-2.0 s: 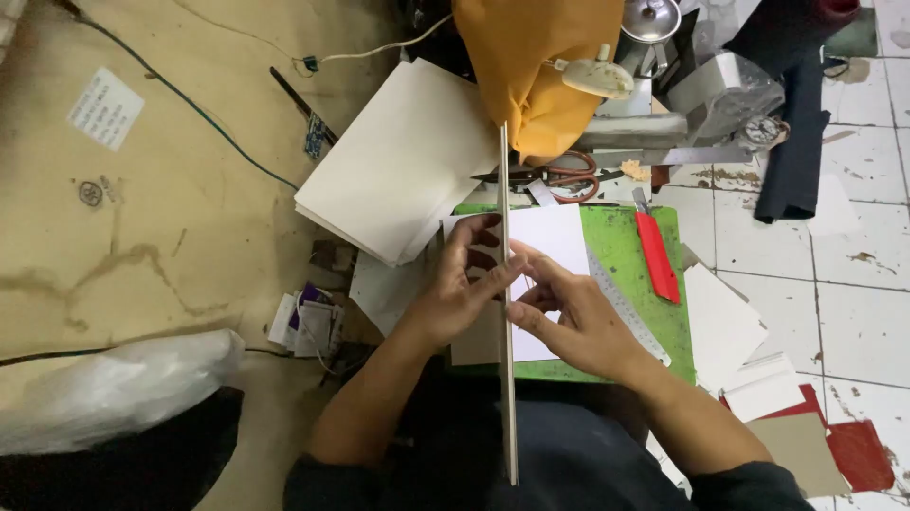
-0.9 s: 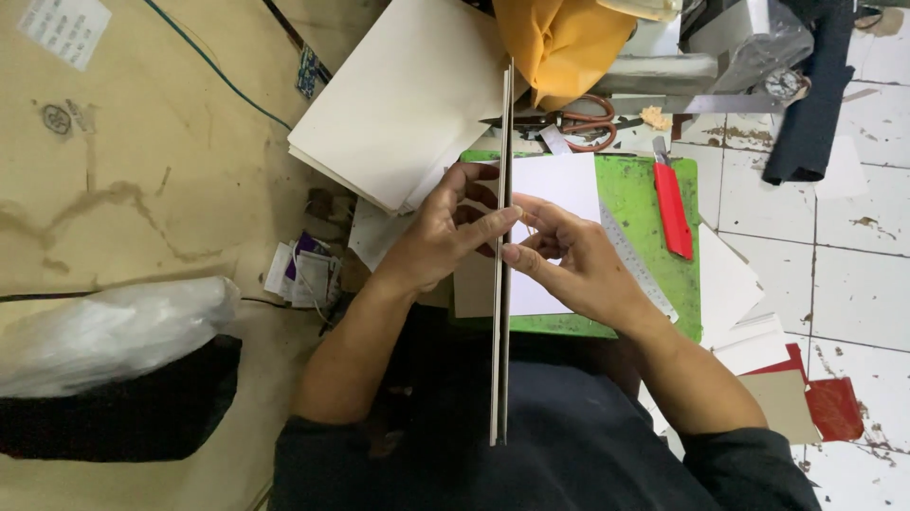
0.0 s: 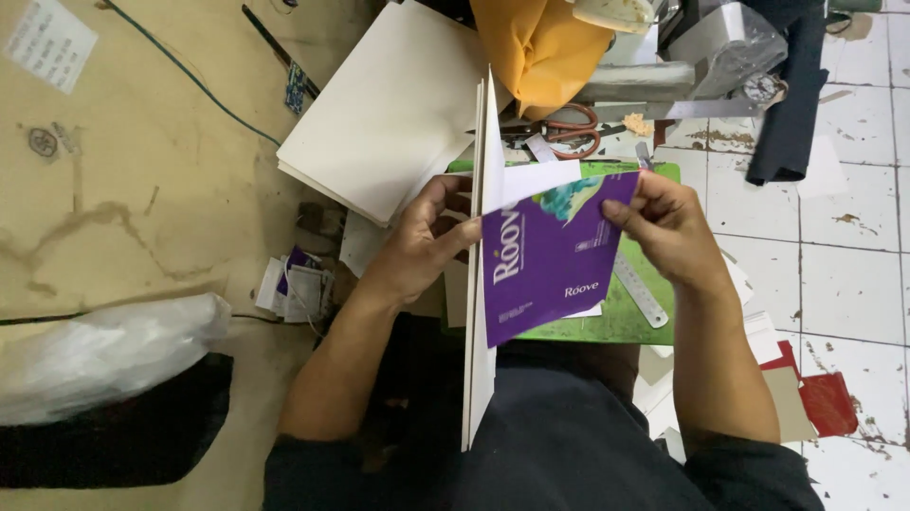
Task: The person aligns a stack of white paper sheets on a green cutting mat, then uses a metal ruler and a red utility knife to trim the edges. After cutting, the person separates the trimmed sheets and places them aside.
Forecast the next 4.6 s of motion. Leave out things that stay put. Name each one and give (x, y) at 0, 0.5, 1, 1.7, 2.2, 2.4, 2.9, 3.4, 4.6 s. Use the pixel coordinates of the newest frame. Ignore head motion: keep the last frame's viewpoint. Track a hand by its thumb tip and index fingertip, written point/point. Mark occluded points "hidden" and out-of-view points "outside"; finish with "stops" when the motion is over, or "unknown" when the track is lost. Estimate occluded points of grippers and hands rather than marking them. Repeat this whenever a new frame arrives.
stack of large white sheets: (481, 267) (484, 258) (493, 260) (505, 257) (508, 259) (502, 256) (497, 255) (507, 268) (511, 269)
purple and white Roove card: (555, 255) (654, 189) (730, 243) (657, 394) (647, 400) (639, 404) stops
left hand: (487, 217)/(479, 185) (482, 218)/(481, 182) (492, 216)/(488, 181) (506, 217)/(498, 184) (520, 218)/(507, 185) (516, 219)/(506, 184) (508, 217)/(498, 184) (518, 218)/(496, 183) (527, 223)/(504, 191)
right hand: (584, 203)/(594, 209) (719, 222)/(726, 232) (790, 296)/(789, 296) (679, 394)/(685, 389) (583, 325)/(583, 299) (509, 309)/(507, 293) (522, 323)/(522, 328) (522, 292)/(522, 254) (539, 278)/(535, 244)

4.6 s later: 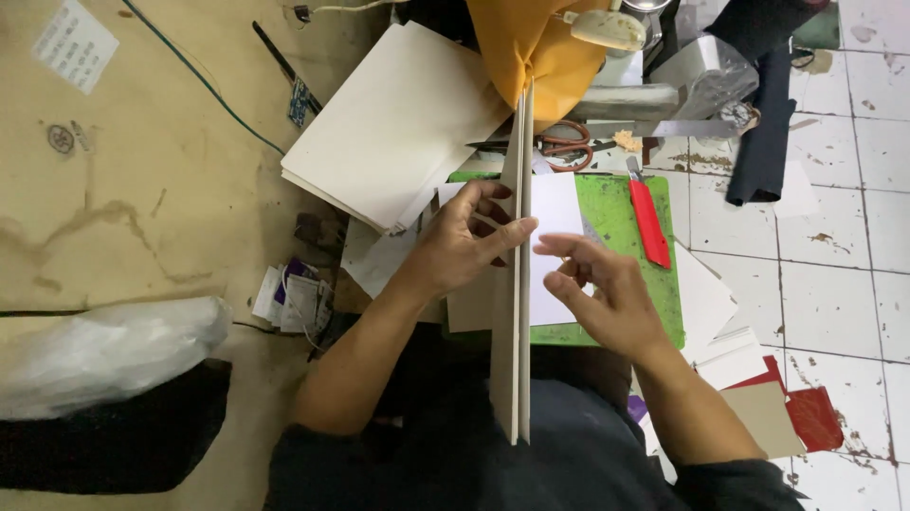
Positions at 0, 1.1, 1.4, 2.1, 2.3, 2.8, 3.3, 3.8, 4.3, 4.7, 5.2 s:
stack of large white sheets: (518, 267) (524, 267) (525, 268) (547, 266) stops
right hand: (544, 276)/(539, 245) (533, 267)/(522, 249) (532, 268)/(521, 250) (582, 265)/(576, 216) (548, 279)/(544, 258) (539, 281)/(535, 262) (537, 278)/(535, 260) (574, 275)/(543, 255) (536, 290)/(536, 265) (536, 287)/(533, 262) (564, 275)/(552, 241)

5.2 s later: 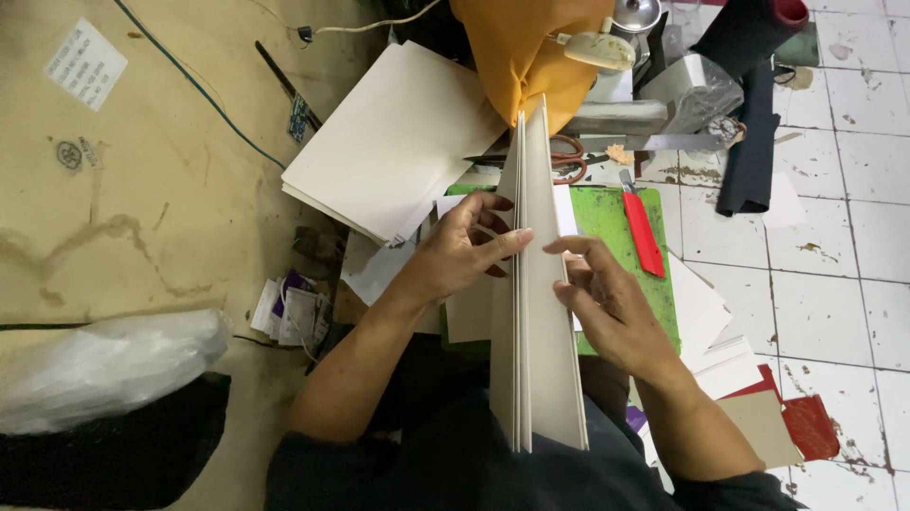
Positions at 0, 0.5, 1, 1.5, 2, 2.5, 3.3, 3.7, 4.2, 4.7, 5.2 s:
stack of large white sheets: (542, 277) (541, 277) (540, 278) (553, 278) (578, 291) (661, 293) (698, 288) (688, 285) (600, 262) (516, 227) (488, 216)
thin batch of cream sheets: hidden hidden hidden (508, 285) (367, 188) (401, 151) stops
smaller square white sheet: (566, 217) (566, 217) (566, 217) (566, 217) (566, 217) (510, 253) (515, 222) (507, 222) (570, 276) (533, 288) (501, 237)
left hand: (530, 232)/(510, 205) (531, 231)/(512, 205) (533, 231)/(513, 204) (532, 231)/(514, 208) (374, 164)/(379, 133) (480, 228)/(455, 193) (428, 201)/(422, 217) (419, 193)/(416, 212) (491, 217)/(497, 213) (443, 248)/(439, 226) (415, 255)/(392, 215)
right hand: (561, 284)/(549, 251) (533, 300)/(536, 270) (547, 294)/(547, 254) (545, 297)/(549, 269) (645, 286)/(650, 254) (731, 299)/(736, 279) (766, 308)/(768, 289) (758, 305)/(760, 287) (666, 287)/(670, 259) (592, 270)/(590, 254) (567, 245)/(571, 204)

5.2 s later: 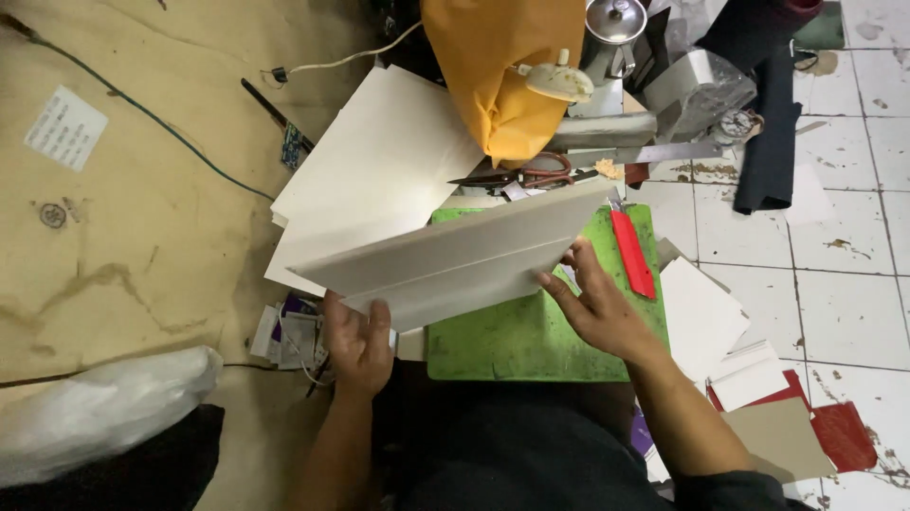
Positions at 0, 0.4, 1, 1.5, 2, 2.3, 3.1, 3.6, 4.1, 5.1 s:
stack of large white sheets: (452, 255) (439, 273) (438, 291) (444, 287) (445, 286) (449, 287) (463, 270) (483, 311) (477, 301) (469, 294)
smaller square white sheet: (455, 285) (447, 302) (444, 312) (447, 310) (452, 309) (453, 308) (445, 313) (465, 323) (458, 314) (451, 308)
left hand: (379, 299)/(354, 261) (386, 324)/(354, 291) (377, 341)/(355, 311) (386, 344)/(353, 305) (398, 335)/(372, 308) (401, 328)/(380, 303) (398, 282)/(400, 265) (457, 271)/(453, 257) (444, 271)/(435, 240) (443, 236)/(435, 218)
right hand: (537, 280)/(537, 240) (546, 294)/(537, 267) (540, 287)/(535, 256) (543, 286)/(536, 253) (548, 285)/(534, 259) (549, 289)/(537, 266) (499, 385)/(502, 400) (496, 388)/(493, 400) (481, 376)/(479, 388) (499, 309)/(498, 282)

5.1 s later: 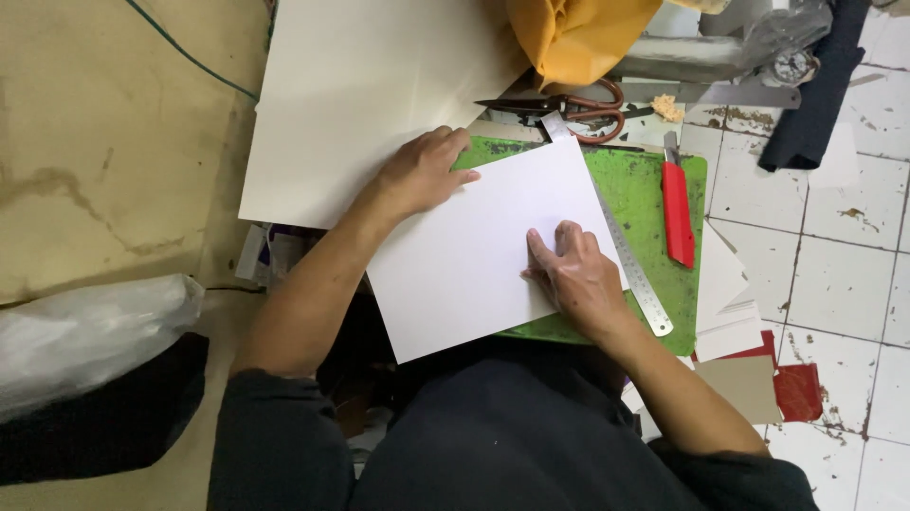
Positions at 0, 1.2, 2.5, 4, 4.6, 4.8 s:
stack of large white sheets: (493, 247) (485, 247) (488, 249) (451, 278) (543, 179) (537, 199)
smaller square white sheet: (469, 258) (464, 257) (463, 261) (421, 300) (521, 239) (526, 240)
left hand: (471, 175)/(462, 151) (343, 214)/(319, 202) (375, 258)/(352, 227) (359, 359)/(344, 339) (428, 248)/(343, 169) (477, 251)/(455, 185)
right hand: (527, 268)/(529, 236) (526, 265)/(527, 237) (527, 268)/(529, 239) (534, 379)/(529, 365) (618, 268)/(627, 268) (617, 254)/(638, 261)

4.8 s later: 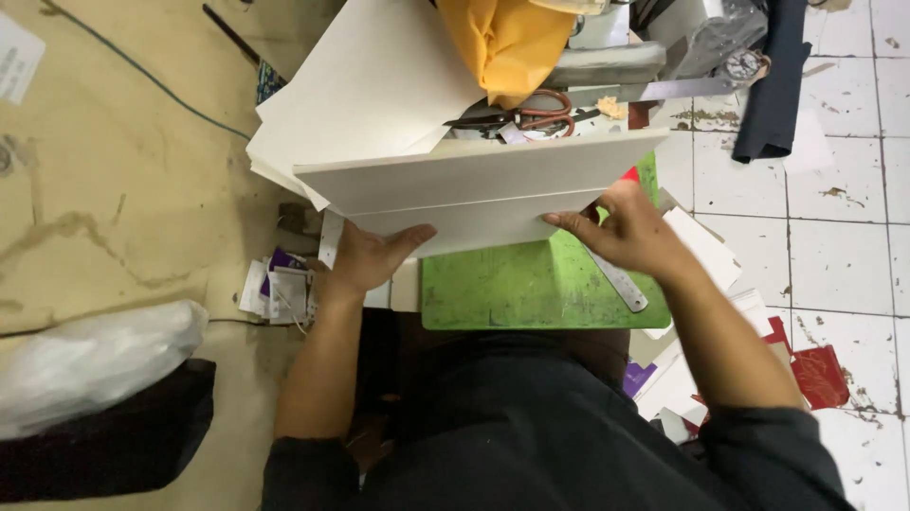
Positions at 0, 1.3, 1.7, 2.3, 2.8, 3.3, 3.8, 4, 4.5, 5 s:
stack of large white sheets: (481, 187) (474, 211) (327, 170) (323, 149) (358, 157) (378, 205) (459, 254) (468, 259) (470, 262) (511, 262)
smaller square white sheet: (476, 224) (477, 229) (399, 218) (420, 193) (435, 190) (436, 226) (488, 253) (497, 256) (502, 263) (540, 265)
yellow rubber band: hidden hidden (596, 199) (565, 228) (571, 240) (541, 236) (566, 249) (574, 250) (573, 256) (612, 268)
metal ruler: (609, 270) (609, 270) (609, 270) (609, 270) (609, 270) (609, 270) (609, 270) (609, 270) (609, 270) (574, 167)
left hand: (435, 240)/(408, 184) (449, 234)/(452, 233) (379, 274)/(368, 257) (395, 239)/(340, 212) (412, 262)/(389, 276) (416, 286)/(394, 267) (491, 348)/(510, 331) (488, 336)/(496, 312) (515, 199)/(507, 195) (552, 204)/(551, 199)
right hand: (558, 227)/(578, 231) (568, 222)/(560, 200) (592, 208)/(608, 179) (471, 286)/(464, 271) (463, 282)/(462, 248) (537, 255)/(542, 250) (566, 250)/(572, 256) (578, 254)/(576, 254) (614, 245)/(623, 233) (613, 292)/(625, 281)

